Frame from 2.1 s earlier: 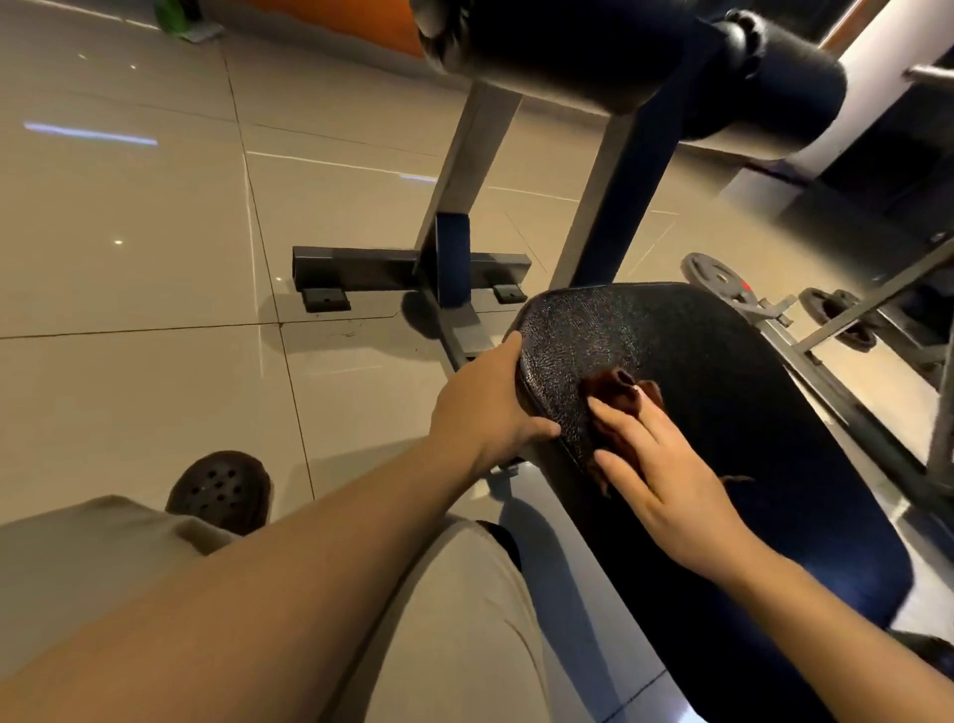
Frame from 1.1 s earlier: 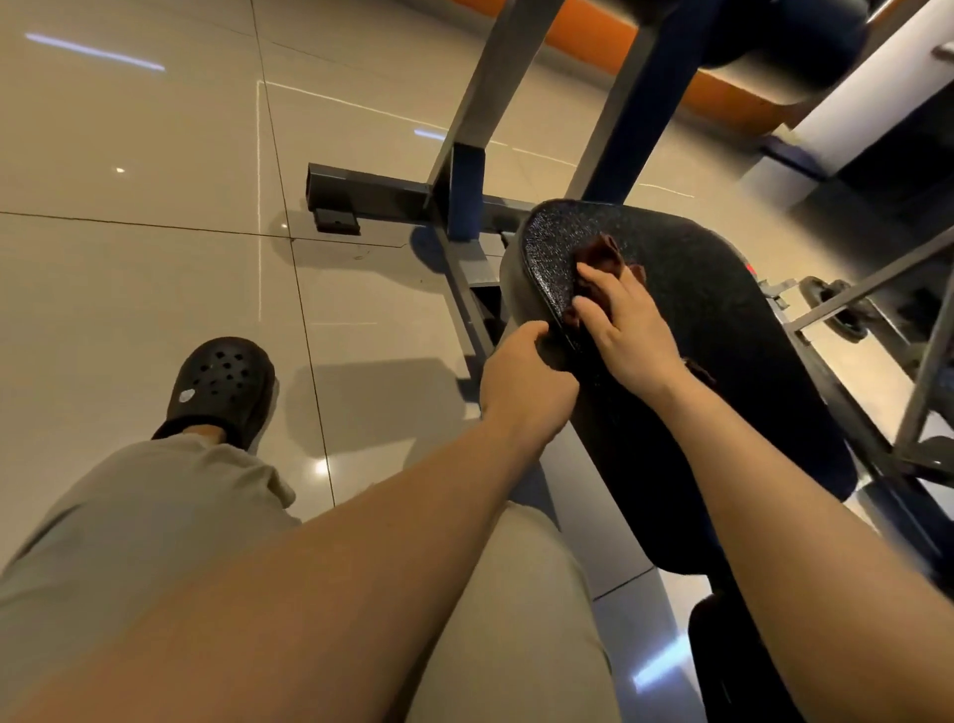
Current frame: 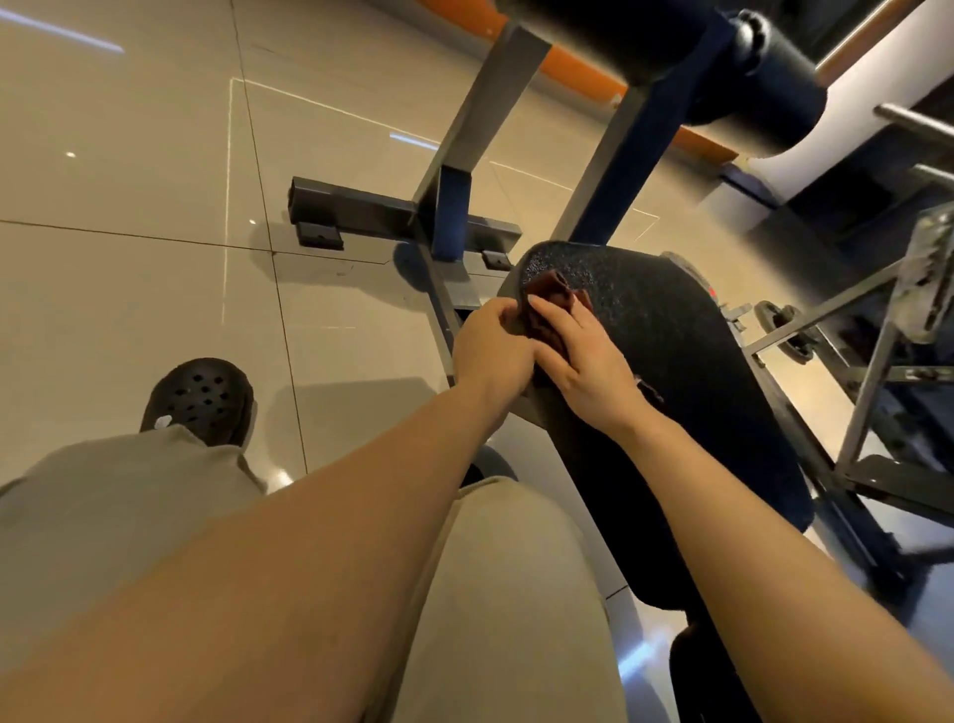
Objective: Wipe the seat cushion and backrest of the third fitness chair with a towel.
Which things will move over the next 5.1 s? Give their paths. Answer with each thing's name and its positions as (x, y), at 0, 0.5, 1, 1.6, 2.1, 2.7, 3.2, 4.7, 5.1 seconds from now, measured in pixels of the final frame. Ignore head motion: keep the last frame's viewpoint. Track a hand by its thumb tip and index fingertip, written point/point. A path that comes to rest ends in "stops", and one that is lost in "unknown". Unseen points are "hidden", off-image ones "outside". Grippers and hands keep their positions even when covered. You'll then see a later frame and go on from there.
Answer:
small dark reddish-brown towel: (550, 301) (530, 235) (542, 233) (583, 262) (534, 247) (524, 261) (518, 315) (521, 370) (518, 356)
left hand: (522, 322)/(527, 300) (504, 263)/(507, 251) (528, 188)/(536, 202) (598, 269)/(589, 237) (542, 238)/(535, 247) (518, 250)/(527, 253) (511, 316)/(513, 319) (529, 400)/(510, 360) (556, 375)/(532, 348)
right hand: (530, 335)/(531, 290) (540, 271)/(529, 239) (536, 258)/(537, 216) (576, 300)/(608, 257) (573, 298)/(593, 277) (574, 294)/(594, 279) (579, 352)/(587, 314) (595, 395)/(597, 360) (596, 415)/(599, 365)

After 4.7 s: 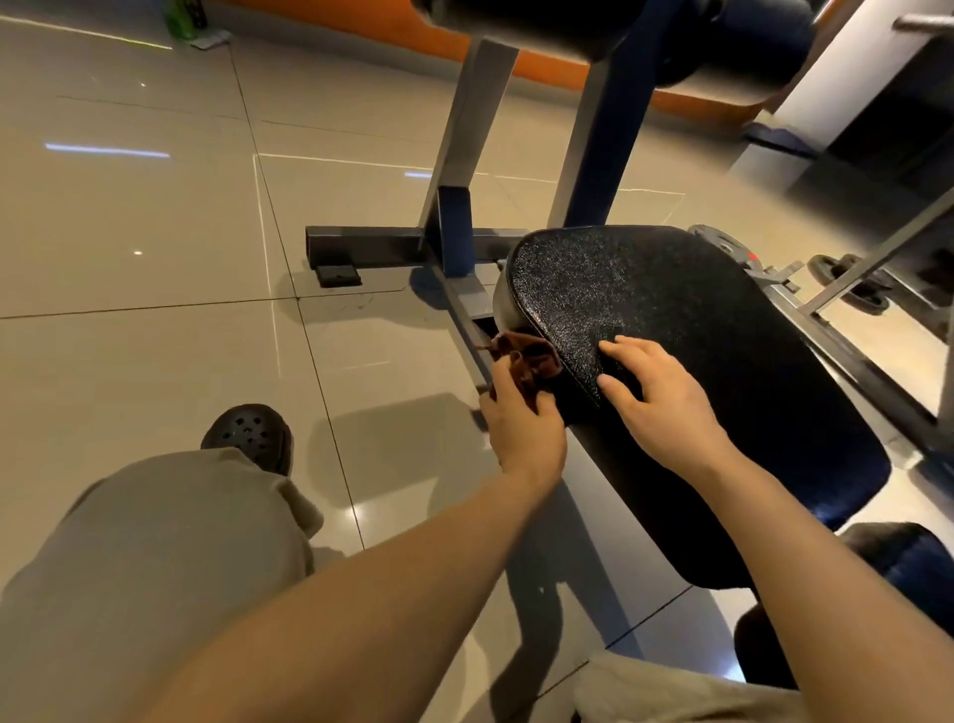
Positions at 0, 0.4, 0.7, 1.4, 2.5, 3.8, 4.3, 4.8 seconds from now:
small dark reddish-brown towel: (525, 362) (515, 347) (539, 384) (557, 387) (628, 497) (686, 536) (668, 514) (678, 540)
left hand: (537, 390)/(513, 355) (555, 359)/(529, 338) (550, 393)/(542, 387) (570, 389)/(558, 381) (638, 513)/(628, 498) (691, 572)/(683, 535) (695, 565)/(678, 519) (724, 594)/(709, 551)
right hand: (602, 373)/(600, 338) (605, 393)/(602, 343) (605, 396)/(603, 345) (659, 440)/(649, 388) (682, 481)/(677, 419) (729, 552)/(721, 477) stops

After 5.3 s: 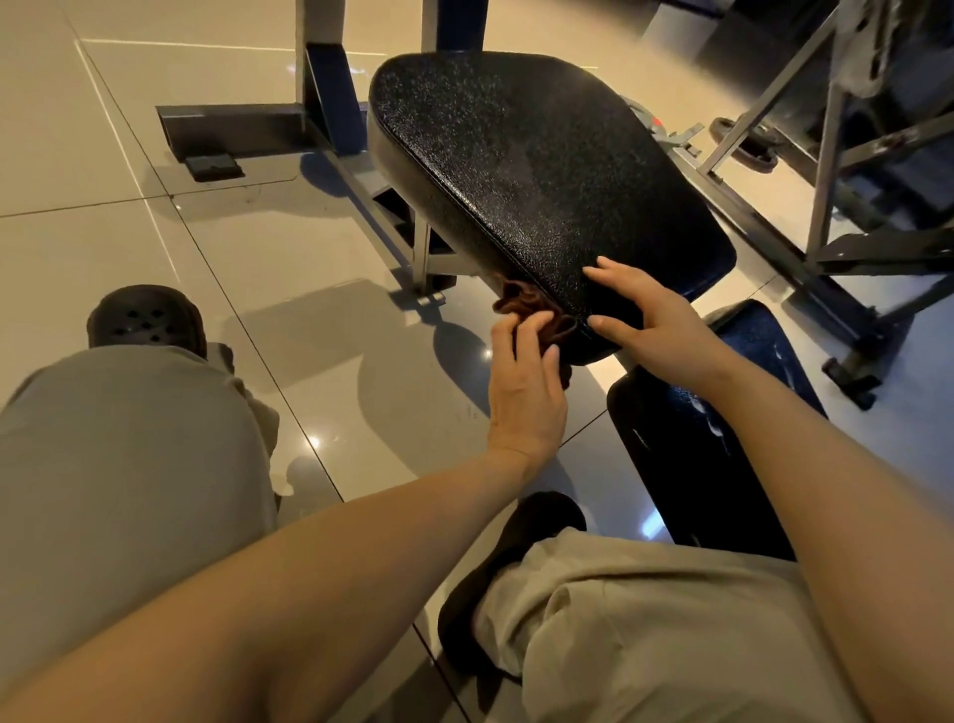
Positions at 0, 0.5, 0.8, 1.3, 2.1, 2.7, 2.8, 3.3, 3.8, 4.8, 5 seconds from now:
small dark reddish-brown towel: (534, 316) (479, 316) (470, 247) (439, 221) (411, 163) (365, 134) (364, 131) (352, 74) (377, 141) (619, 296) (665, 356)
left hand: (551, 345)/(546, 313) (489, 330)/(470, 298) (493, 273)/(483, 236) (456, 243)/(444, 212) (424, 185)/(400, 152) (367, 151)/(365, 132) (356, 142)/(357, 123) (351, 76)/(347, 61) (396, 152)/(381, 136) (600, 345)/(625, 316) (652, 363)/(677, 348)
right hand: (591, 319)/(585, 263) (583, 286)/(579, 251) (532, 254)/(521, 223) (514, 220)/(507, 198) (501, 207)/(483, 184) (467, 188)/(449, 155) (466, 185)/(448, 153) (441, 142)/(429, 129) (476, 204)/(463, 168) (678, 395)/(670, 360) (681, 403)/(676, 360)

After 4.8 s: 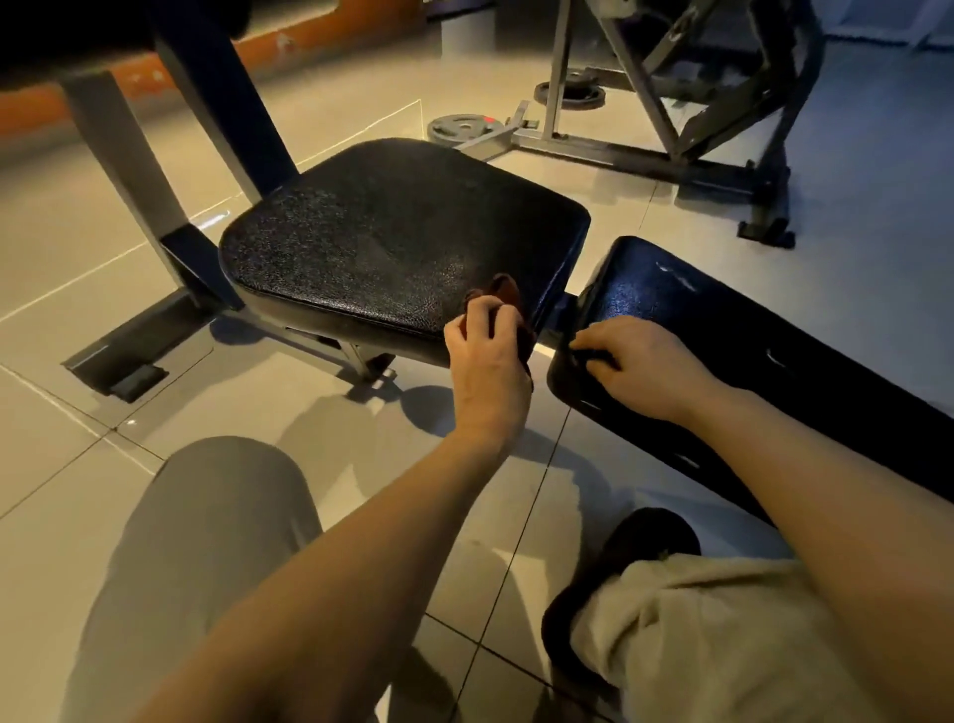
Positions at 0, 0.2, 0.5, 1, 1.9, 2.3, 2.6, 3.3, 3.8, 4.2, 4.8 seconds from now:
small dark reddish-brown towel: (499, 309) (556, 337) (677, 295) (634, 338) (602, 325) (639, 327) (664, 357) (669, 355) (641, 347) (684, 327) (622, 289)
left hand: (510, 353)/(513, 321) (551, 347)/(560, 326) (680, 293)/(681, 265) (601, 385)/(613, 357) (584, 389)/(605, 334) (570, 398)/(596, 340) (574, 402)/(600, 346) (580, 407)/(612, 350) (589, 392)/(606, 345) (600, 378)/(622, 327) (601, 355)/(611, 301)
right hand: (590, 356)/(571, 331) (591, 364)/(568, 334) (649, 322)/(667, 249) (618, 380)/(630, 343) (610, 360)/(589, 309) (623, 364)/(619, 312) (676, 398)/(650, 357) (665, 394)/(650, 349) (651, 384)/(623, 338) (686, 367)/(670, 322) (632, 330)/(611, 287)

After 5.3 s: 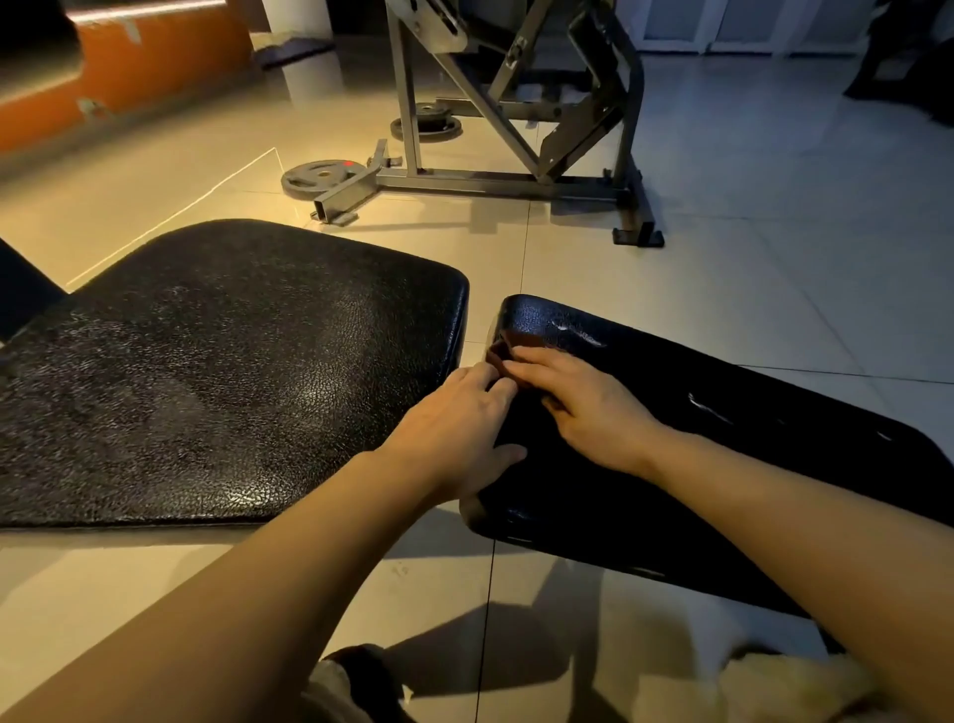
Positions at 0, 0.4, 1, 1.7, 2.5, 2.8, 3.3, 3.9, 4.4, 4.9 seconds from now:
small dark reddish-brown towel: (511, 353) (529, 337) (510, 319) (567, 303) (515, 305) (634, 330) (638, 339) (600, 344) (607, 364) (579, 365)
left hand: (532, 444)/(522, 377) (544, 435)/(534, 368) (550, 417)/(540, 352) (544, 408)/(535, 337) (554, 406)/(542, 352) (552, 411)/(544, 348) (556, 422)/(552, 359) (560, 452)/(556, 382) (551, 483)/(555, 404) (544, 479)/(542, 405)
right hand: (540, 395)/(500, 352) (552, 372)/(519, 332) (539, 346)/(503, 315) (581, 329)/(558, 299) (526, 330)/(501, 304) (641, 353)/(623, 328) (643, 363)/(629, 342) (600, 369)/(585, 341) (610, 393)/(590, 361) (583, 397)/(558, 364)

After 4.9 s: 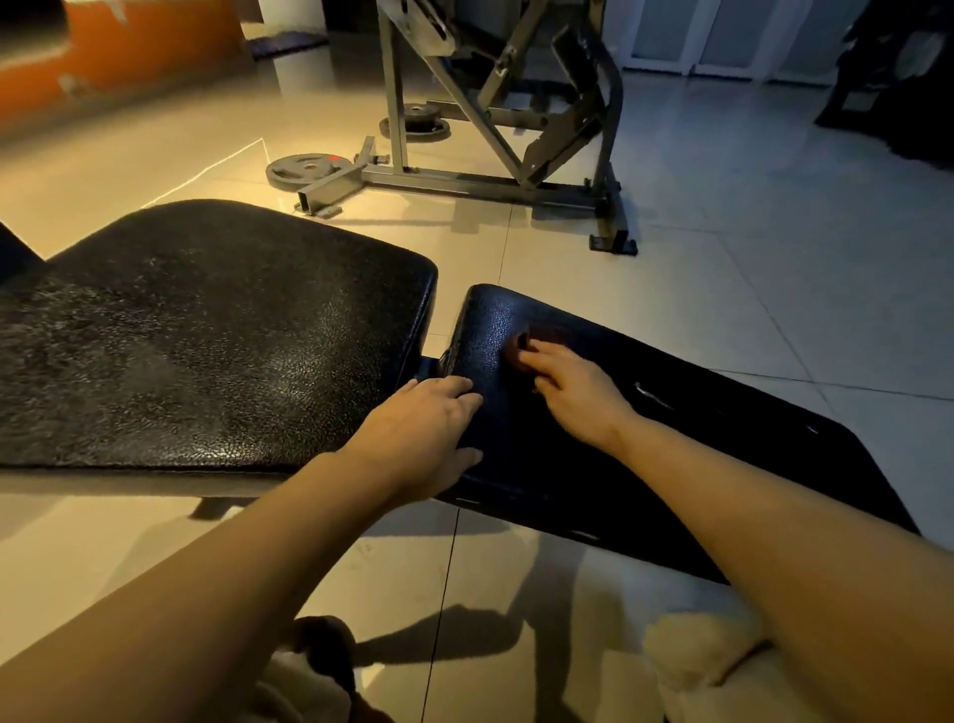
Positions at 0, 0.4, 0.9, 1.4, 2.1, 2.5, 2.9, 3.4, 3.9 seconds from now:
small dark reddish-brown towel: (532, 349) (536, 324) (471, 294) (474, 291) (576, 355) (557, 387) (520, 412) (534, 449) (612, 476)
left hand: (489, 445)/(493, 380) (490, 404)/(480, 352) (499, 383)/(483, 343) (496, 378)/(490, 325) (480, 438)/(481, 378) (462, 471)/(468, 396) (456, 517)/(459, 420) (454, 530)/(462, 437) (523, 531)/(540, 479)
right hand: (534, 377)/(514, 348) (546, 347)/(524, 323) (485, 313)/(457, 295) (490, 312)/(466, 288) (581, 385)/(566, 353) (571, 422)/(550, 383) (539, 450)/(512, 406) (545, 489)/(527, 437) (616, 514)/(604, 469)

